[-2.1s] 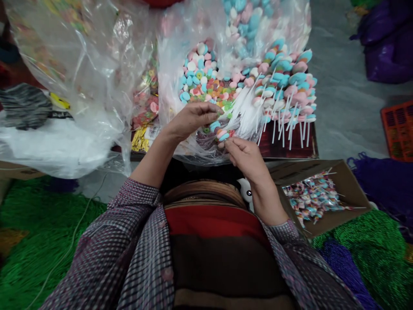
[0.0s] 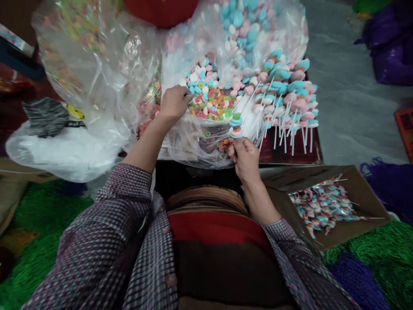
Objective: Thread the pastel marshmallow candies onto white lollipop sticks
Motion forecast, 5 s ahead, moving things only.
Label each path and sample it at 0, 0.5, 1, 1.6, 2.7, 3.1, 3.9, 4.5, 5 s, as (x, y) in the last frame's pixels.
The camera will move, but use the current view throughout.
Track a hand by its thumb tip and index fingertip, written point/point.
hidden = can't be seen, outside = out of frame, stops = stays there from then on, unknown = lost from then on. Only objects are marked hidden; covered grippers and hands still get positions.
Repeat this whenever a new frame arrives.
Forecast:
blue and pink candy skewer: (236, 129) (235, 128) (234, 106) (227, 103) (224, 142) (225, 144) (221, 137) (214, 141) (298, 73)
green gummy ring: (236, 116) (234, 117) (233, 94) (226, 88) (218, 131) (219, 133) hidden hidden hidden
blue marshmallow: hidden hidden (201, 104) (214, 122) (213, 119) (213, 120) (209, 119) (209, 123) (302, 46)
left hand: (190, 98)/(192, 100) (203, 102)/(208, 96) (204, 108)/(205, 106) (212, 120)/(209, 118) (211, 121)/(210, 115) (212, 126)/(211, 117) (208, 123)/(209, 115) (210, 125)/(209, 118) (207, 125)/(204, 113)
right hand: (235, 136)/(231, 145) (233, 137)/(229, 146) (228, 117)/(229, 129) (222, 114)/(221, 123) (228, 151)/(227, 163) (228, 153)/(228, 166) (223, 147)/(223, 152) (216, 152)/(214, 161) (283, 93)/(275, 106)

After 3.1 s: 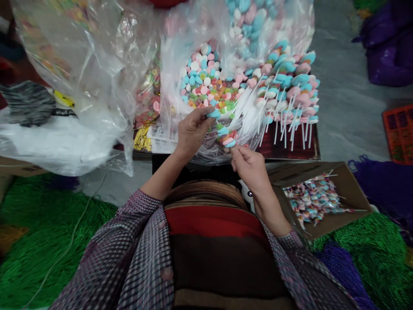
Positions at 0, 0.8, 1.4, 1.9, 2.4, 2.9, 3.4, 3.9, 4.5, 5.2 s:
blue and pink candy skewer: (226, 138) (222, 131) (215, 135) (304, 66) (300, 65) stops
blue marshmallow: (214, 113) (210, 111) (210, 116) (311, 35) (302, 47) (302, 47) (302, 47) (302, 47) (302, 47) hidden
white lollipop stick: hidden hidden hidden hidden hidden hidden (228, 120) (228, 127) (243, 141) (246, 133)
left hand: (213, 119)/(212, 110) (210, 116)/(210, 107) (211, 118)/(210, 110) (209, 118)/(205, 105) (204, 120)/(207, 114) (209, 129)/(215, 129) (211, 126)/(215, 124) (209, 119)/(217, 120) (232, 146)/(230, 148) (204, 105)/(202, 102)
right hand: (229, 147)/(228, 160) (224, 141)/(224, 146) (217, 146)/(215, 155) (287, 86)/(278, 100) (284, 94)/(277, 90) (236, 118)/(232, 120) (244, 120)/(238, 116) (257, 128)/(254, 126) (268, 129)/(262, 121) (244, 131)/(237, 129)

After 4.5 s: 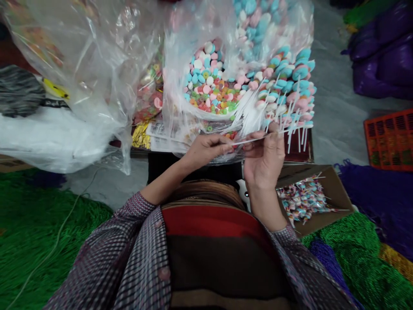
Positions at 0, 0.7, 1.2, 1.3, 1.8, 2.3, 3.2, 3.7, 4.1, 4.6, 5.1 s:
white lollipop stick: (245, 142) (247, 134) (248, 135) (244, 137) (243, 103) (256, 140) (249, 133) (239, 136) (230, 139) stops
pink marshmallow: hidden hidden hidden hidden (221, 101) (243, 126) (229, 125) (219, 122) (224, 123) (226, 128) (224, 125)
left hand: (234, 147)/(232, 149) (205, 104)/(203, 101) (201, 89)/(201, 88) (202, 90)/(202, 89) (224, 97)/(222, 98) (236, 120)/(229, 120) unknown
right hand: (270, 131)/(264, 123) (246, 132)/(238, 130) (246, 134)/(237, 132) (245, 135)/(235, 132) (235, 112)/(228, 107) (250, 111)/(240, 126) (235, 119)/(229, 126) (237, 138)/(225, 133) (227, 144)/(217, 150) (227, 139)/(227, 157) (227, 138)/(224, 152)

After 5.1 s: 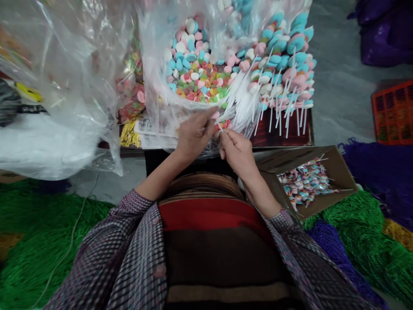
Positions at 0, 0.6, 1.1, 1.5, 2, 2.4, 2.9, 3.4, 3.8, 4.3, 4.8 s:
white lollipop stick: (221, 130) (246, 116) (241, 117) (223, 124) (224, 125) (224, 124) (224, 127) (238, 105) (220, 90) (228, 87) (237, 85)
pink marshmallow: (215, 115) (246, 111) (241, 115) (223, 122) (223, 123) (224, 122) (223, 126) (238, 102) (219, 86) (227, 80) (237, 81)
green gummy ring: hidden hidden hidden (202, 94) (207, 100) (204, 94) (215, 108) (237, 92) (216, 77) (223, 72) (237, 70)
left hand: (214, 121)/(220, 113) (205, 98)/(208, 100) (206, 100)/(206, 100) (201, 100)/(203, 98) (204, 103)/(209, 99) (204, 101)/(208, 89) (208, 110)/(216, 108) (208, 97)/(212, 99) (211, 99)/(209, 98) (210, 98)/(210, 101) (211, 90)/(211, 91)
right hand: (218, 129)/(216, 144) (247, 115)/(235, 124) (239, 118)/(229, 126) (220, 127)/(216, 137) (221, 126)/(214, 136) (223, 127)/(215, 135) (221, 129)/(214, 140) (232, 104)/(230, 119) (214, 94)/(216, 98) (219, 86)/(220, 96) (229, 83)/(224, 95)

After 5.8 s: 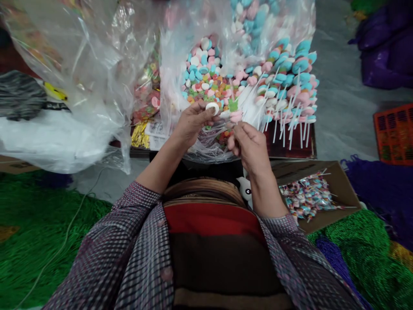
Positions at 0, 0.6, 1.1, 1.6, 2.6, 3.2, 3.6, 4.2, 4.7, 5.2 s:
white lollipop stick: (236, 118) (231, 138) (231, 141) (233, 138) (231, 93) (230, 96) (228, 97) (227, 99) (223, 121) (221, 129)
pink marshmallow: (236, 116) (230, 137) (230, 140) (233, 137) (231, 92) (230, 95) (228, 95) (227, 99) (223, 121) (221, 129)
green gummy ring: (234, 106) (226, 131) (226, 134) (230, 132) (228, 86) (229, 86) (227, 86) (226, 91) (218, 114) (217, 123)
white marshmallow: (212, 108) (214, 112) (218, 120) (231, 128) (226, 78) (228, 76) (226, 76) (225, 81) (215, 106) (214, 116)
orange gummy ring: hidden hidden hidden hidden hidden (217, 105) (216, 108) (213, 114) (203, 99) (204, 101)
left hand: (217, 105)/(213, 109) (217, 113)/(217, 110) (219, 122)/(220, 120) (228, 131)/(236, 126) (204, 101)/(202, 101) (218, 98)/(214, 108) (215, 102)/(211, 108) (219, 107)/(213, 111) (202, 97)/(198, 98) (204, 97)/(201, 100)
right hand: (233, 122)/(221, 129) (229, 143)/(227, 154) (230, 145)/(223, 154) (226, 141)/(227, 156) (222, 97)/(222, 106) (219, 99)/(217, 105) (219, 102)/(215, 106) (215, 110)/(217, 110) (222, 128)/(216, 139) (223, 138)/(214, 143)

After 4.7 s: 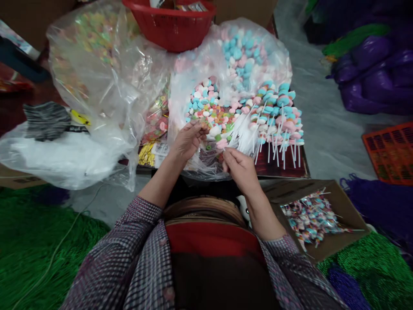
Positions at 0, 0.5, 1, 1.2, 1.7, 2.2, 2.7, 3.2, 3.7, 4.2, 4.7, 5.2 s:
white lollipop stick: (222, 144) (220, 150) (217, 152) (219, 151) (219, 152) (216, 154) (219, 152) (219, 155) (222, 157) (219, 157) (222, 153) (219, 156)
pink marshmallow: (222, 144) (221, 150) (217, 152) (219, 151) (219, 152) (216, 154) (219, 152) (219, 155) (222, 157) (219, 157) (222, 154) (219, 156)
green gummy ring: (218, 138) (217, 145) (213, 147) (215, 146) (216, 147) (214, 149) (216, 147) (217, 150) (218, 152) (215, 153) (219, 149) (215, 152)
white marshmallow: (215, 131) (214, 139) (211, 141) (213, 140) (214, 141) (212, 143) (214, 140) (214, 143) (215, 146) (210, 147) (215, 143) (212, 146)
orange gummy ring: (205, 125) (206, 126) (206, 127) (206, 127) (206, 128) (206, 128) (203, 128) (206, 129) (207, 131) (202, 133) (206, 136) (206, 135)
left hand: (204, 123)/(200, 124) (206, 123)/(203, 126) (206, 125)/(203, 127) (205, 125)/(203, 127) (205, 123)/(203, 128) (206, 129)/(207, 130) (202, 123)/(199, 129) (207, 125)/(202, 129) (208, 132)/(207, 134) (204, 124)/(200, 130) (204, 125)/(205, 135) (209, 127)/(209, 137)
right hand: (221, 150)/(217, 159) (222, 158)/(215, 162) (217, 159)/(210, 163) (218, 157)/(212, 162) (219, 158)/(214, 164) (217, 159)/(211, 165) (217, 155)/(216, 164) (218, 158)/(217, 168) (220, 162)/(219, 171) (218, 162)/(218, 172) (220, 158)/(217, 166) (219, 161)/(216, 168)

